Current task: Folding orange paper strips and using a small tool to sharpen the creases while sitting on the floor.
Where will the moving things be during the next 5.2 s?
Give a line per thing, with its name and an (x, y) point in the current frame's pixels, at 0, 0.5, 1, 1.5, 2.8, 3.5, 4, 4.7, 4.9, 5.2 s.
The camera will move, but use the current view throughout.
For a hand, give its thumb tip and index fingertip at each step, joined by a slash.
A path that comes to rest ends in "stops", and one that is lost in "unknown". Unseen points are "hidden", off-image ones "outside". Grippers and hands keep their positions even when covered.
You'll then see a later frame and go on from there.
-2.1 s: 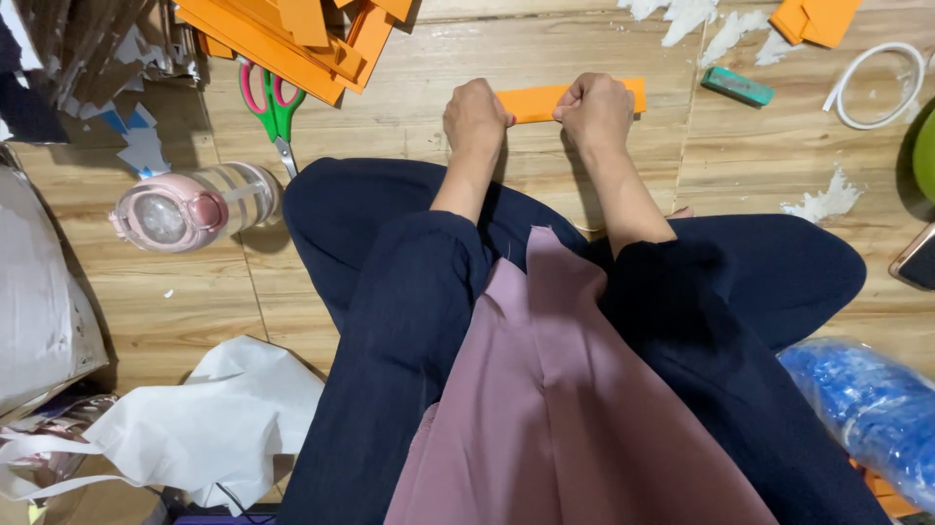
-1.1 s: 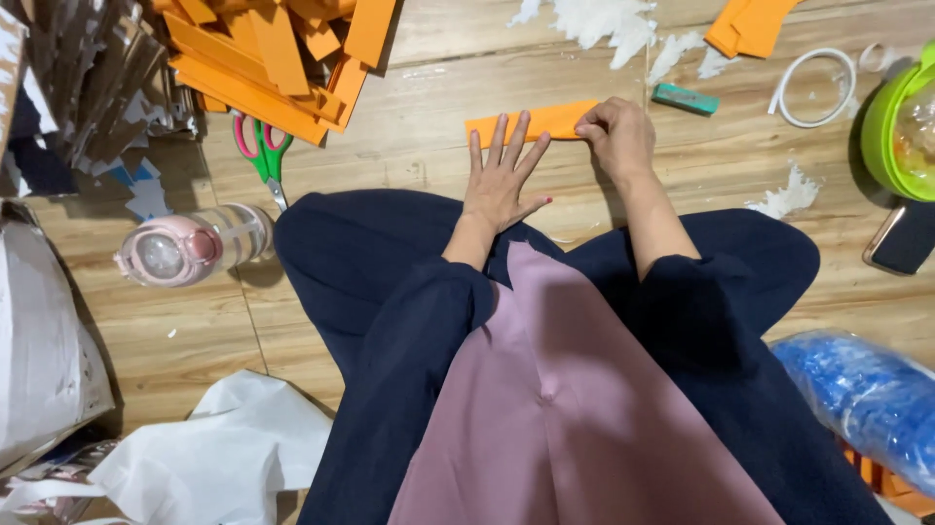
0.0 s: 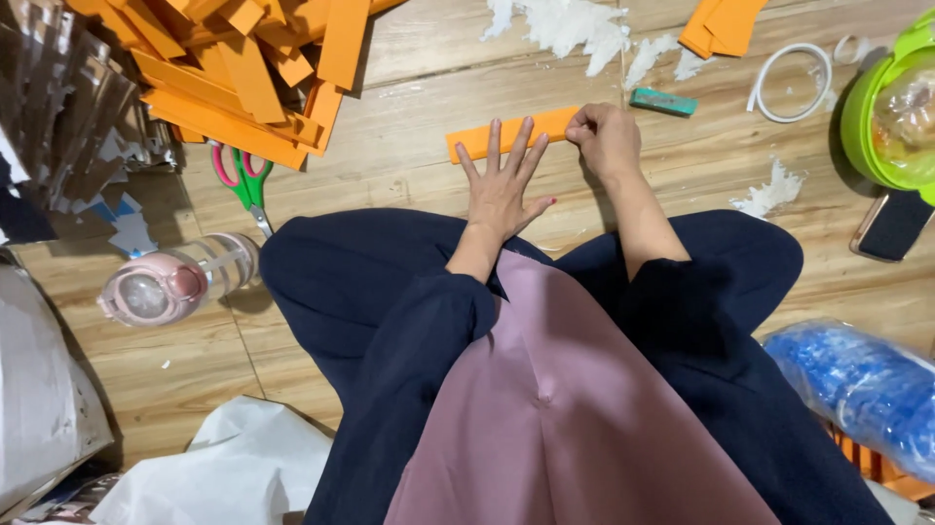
orange paper strip: (516, 133) (514, 133) (512, 131) (516, 126) (486, 111) (488, 113) (493, 114) (491, 112) (489, 108) (488, 104)
small teal creasing tool: (663, 102) (663, 102) (663, 102) (663, 102) (663, 102) (512, 162) (498, 55) (509, 167) (516, 195) (509, 172)
left hand: (551, 199)/(547, 136) (555, 197)/(543, 131) (551, 197)/(544, 133) (512, 191)/(495, 139) (500, 149)/(495, 92) (495, 178)/(480, 83) (499, 177)/(476, 82) (491, 175)/(475, 82) (493, 174)/(475, 77) (490, 177)/(471, 74)
right hand: (567, 134)/(571, 133) (578, 131)/(580, 129) (624, 122)/(622, 101) (541, 191)/(566, 130) (514, 151)/(523, 146) (508, 166)/(504, 148) (492, 59)/(490, 37) (508, 172)/(505, 166) (514, 197)/(514, 192) (505, 174)/(504, 167)

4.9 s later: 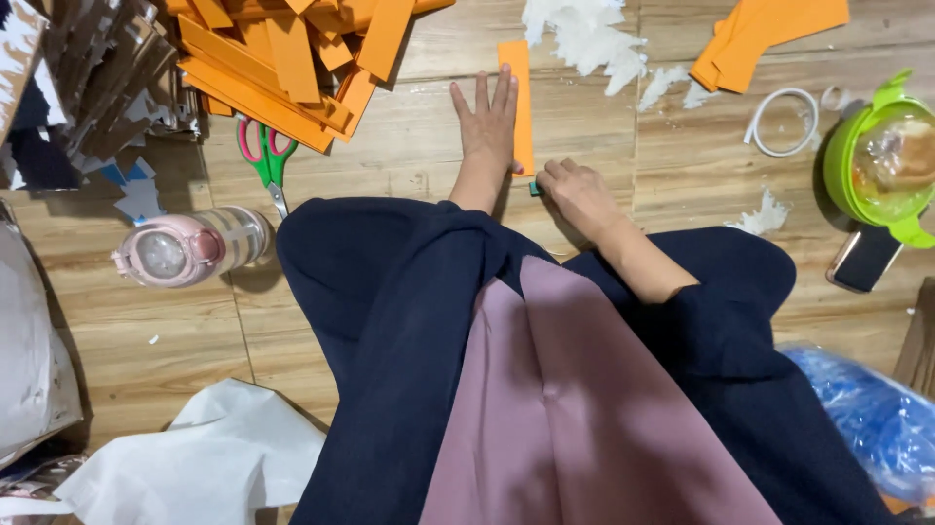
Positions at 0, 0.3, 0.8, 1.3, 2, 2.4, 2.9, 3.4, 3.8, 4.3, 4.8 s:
orange paper strip: (517, 109) (517, 105) (519, 134) (478, 51) outside outside outside outside outside hidden hidden
orange paper strip: hidden hidden outside outside outside outside outside outside (558, 26) (547, 149) (537, 144)
small teal creasing tool: (546, 188) (544, 163) (530, 53) (648, 133) (670, 97) stops
left hand: (519, 170)/(512, 75) (516, 173)/(510, 71) (512, 149)/(527, 112) (458, 43)/(463, 33) outside outside outside outside (507, 27)/(511, 36) (497, 139)/(497, 141) (489, 158)/(486, 164)
right hand: (546, 189)/(547, 184) (542, 165)/(542, 157) (525, 68)/(532, 56) (594, 122)/(611, 86) (532, 130)/(548, 94) (532, 130)/(550, 89) (531, 132)/(548, 93) (532, 132)/(549, 92) (535, 131)/(555, 92) (537, 143)/(527, 129) (520, 158)/(530, 165)

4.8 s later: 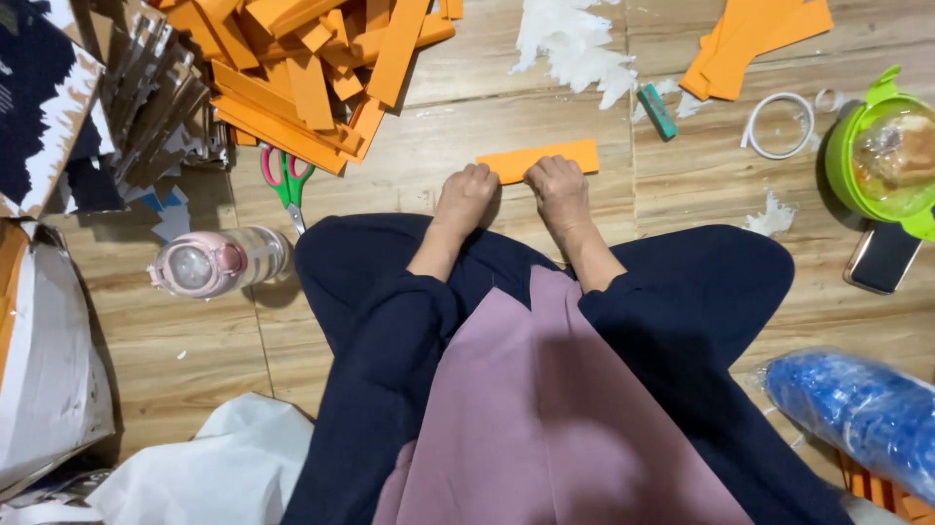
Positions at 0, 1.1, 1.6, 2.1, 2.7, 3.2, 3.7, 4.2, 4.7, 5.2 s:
orange paper strip: (538, 162) (535, 162) (534, 160) (540, 160) (538, 162) (530, 166) (530, 163) (529, 165) (532, 163) (514, 135)
left hand: (492, 177)/(490, 183) (479, 182)/(481, 182) (480, 178)/(482, 179) (549, 227)/(546, 160) (552, 224)/(547, 169) (561, 227)/(556, 167) (562, 224)/(555, 164) (552, 229)/(550, 170) (502, 177)/(498, 169) (527, 164)/(530, 117)
right hand: (521, 175)/(532, 181) (526, 169)/(535, 167) (524, 168)/(535, 165) (539, 163)/(541, 163) (565, 171)/(569, 166) (560, 169)/(564, 166) (584, 161)/(589, 159) (555, 197)/(559, 163) (559, 189)/(575, 164) (527, 179)/(540, 183)

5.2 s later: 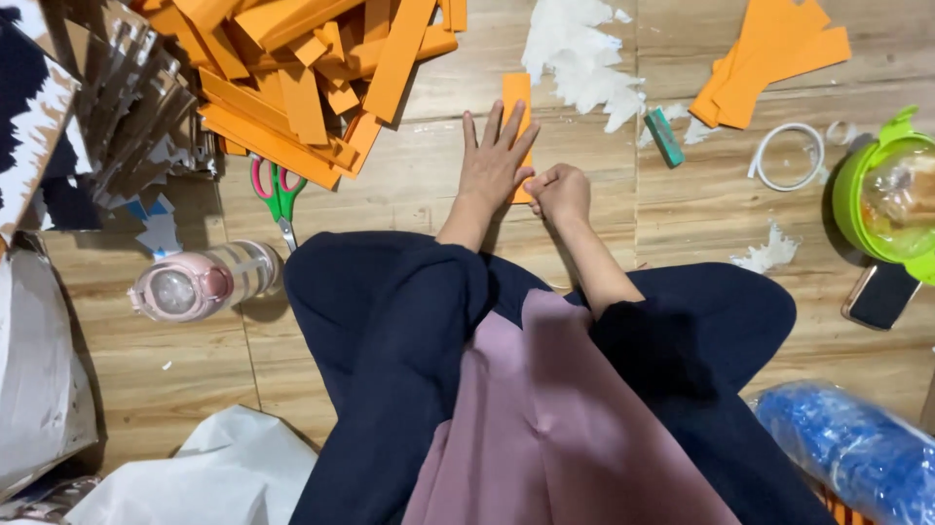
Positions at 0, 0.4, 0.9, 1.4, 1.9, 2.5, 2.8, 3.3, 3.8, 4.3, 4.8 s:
orange paper strip: (517, 139) (522, 133) (527, 142) (529, 140) (528, 142) (518, 143) (520, 144) (517, 139) (472, 137) outside outside
small teal creasing tool: (665, 137) (654, 122) (523, 96) (529, 126) (534, 182) (523, 121) (527, 118) (506, 65) (649, 107) (660, 96) (660, 96)
left hand: (530, 169)/(535, 121) (532, 183)/(528, 105) (528, 195)/(516, 102) (520, 203)/(518, 102) (516, 195)/(517, 107) (514, 205)/(502, 108) (519, 202)/(505, 107) (514, 197)/(506, 104) (484, 107)/(480, 106) unknown
right hand: (529, 185)/(542, 191) (655, 127)/(660, 107) (528, 108)/(527, 101) (531, 135)/(537, 137) (533, 191)/(540, 185) (531, 133)/(533, 124) (529, 131)/(534, 123) (507, 79)/(513, 72) (614, 127)/(637, 95) (616, 139)/(626, 106) (617, 141)/(627, 108)

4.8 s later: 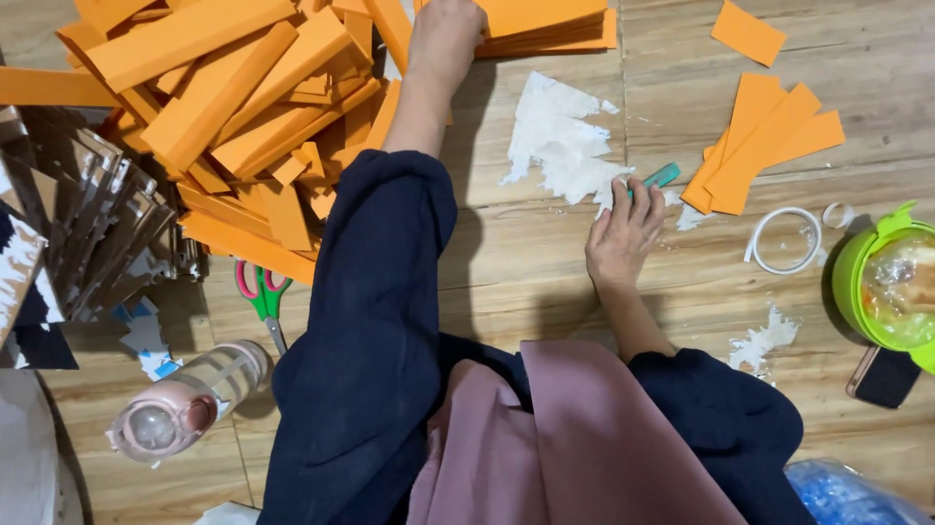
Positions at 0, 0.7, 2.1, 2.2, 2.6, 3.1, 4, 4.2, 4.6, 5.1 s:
orange paper strip: (538, 13) (537, 12) (519, 231) (517, 234) (518, 220) (517, 218) stops
left hand: (475, 29)/(475, 30) (477, 28)/(478, 24) (468, 242)/(465, 246) (468, 254)/(466, 257) (466, 237)/(465, 242) (465, 232)/(460, 236) (541, 282)/(533, 228) (545, 281)/(536, 227) stops
right hand: (606, 213)/(616, 181) (606, 213)/(619, 182) (505, 242)/(521, 249) (504, 248)/(518, 255) (509, 233)/(515, 234) (514, 228)/(518, 230) (547, 226)/(553, 223) (549, 225)/(556, 223) (565, 226)/(573, 224) (573, 217)/(582, 217)

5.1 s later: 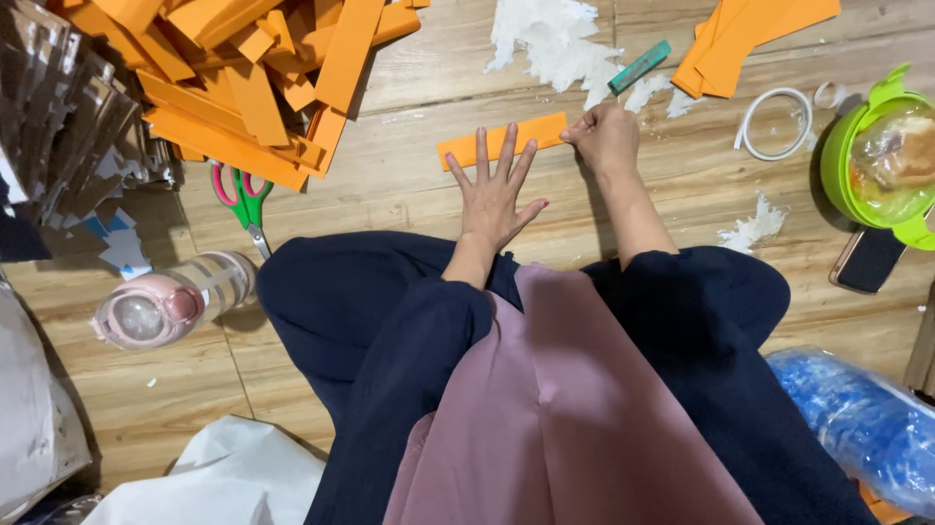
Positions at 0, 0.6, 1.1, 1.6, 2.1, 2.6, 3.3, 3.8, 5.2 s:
left hand: (545, 201)/(536, 142) (506, 183)/(506, 139) (457, 164)/(451, 165) (448, 160)/(437, 142) (531, 203)/(510, 147) (495, 157)/(491, 148) (617, 345)/(598, 355) (572, 295)/(574, 298) (517, 176)/(511, 105)
right hand: (567, 137)/(575, 135) (521, 186)/(527, 143) (521, 187)/(528, 141) (519, 190)/(527, 139) (529, 186)/(538, 139) (531, 176)/(543, 151) (515, 187)/(529, 167) (516, 185)/(528, 166) (627, 61)/(669, 47)

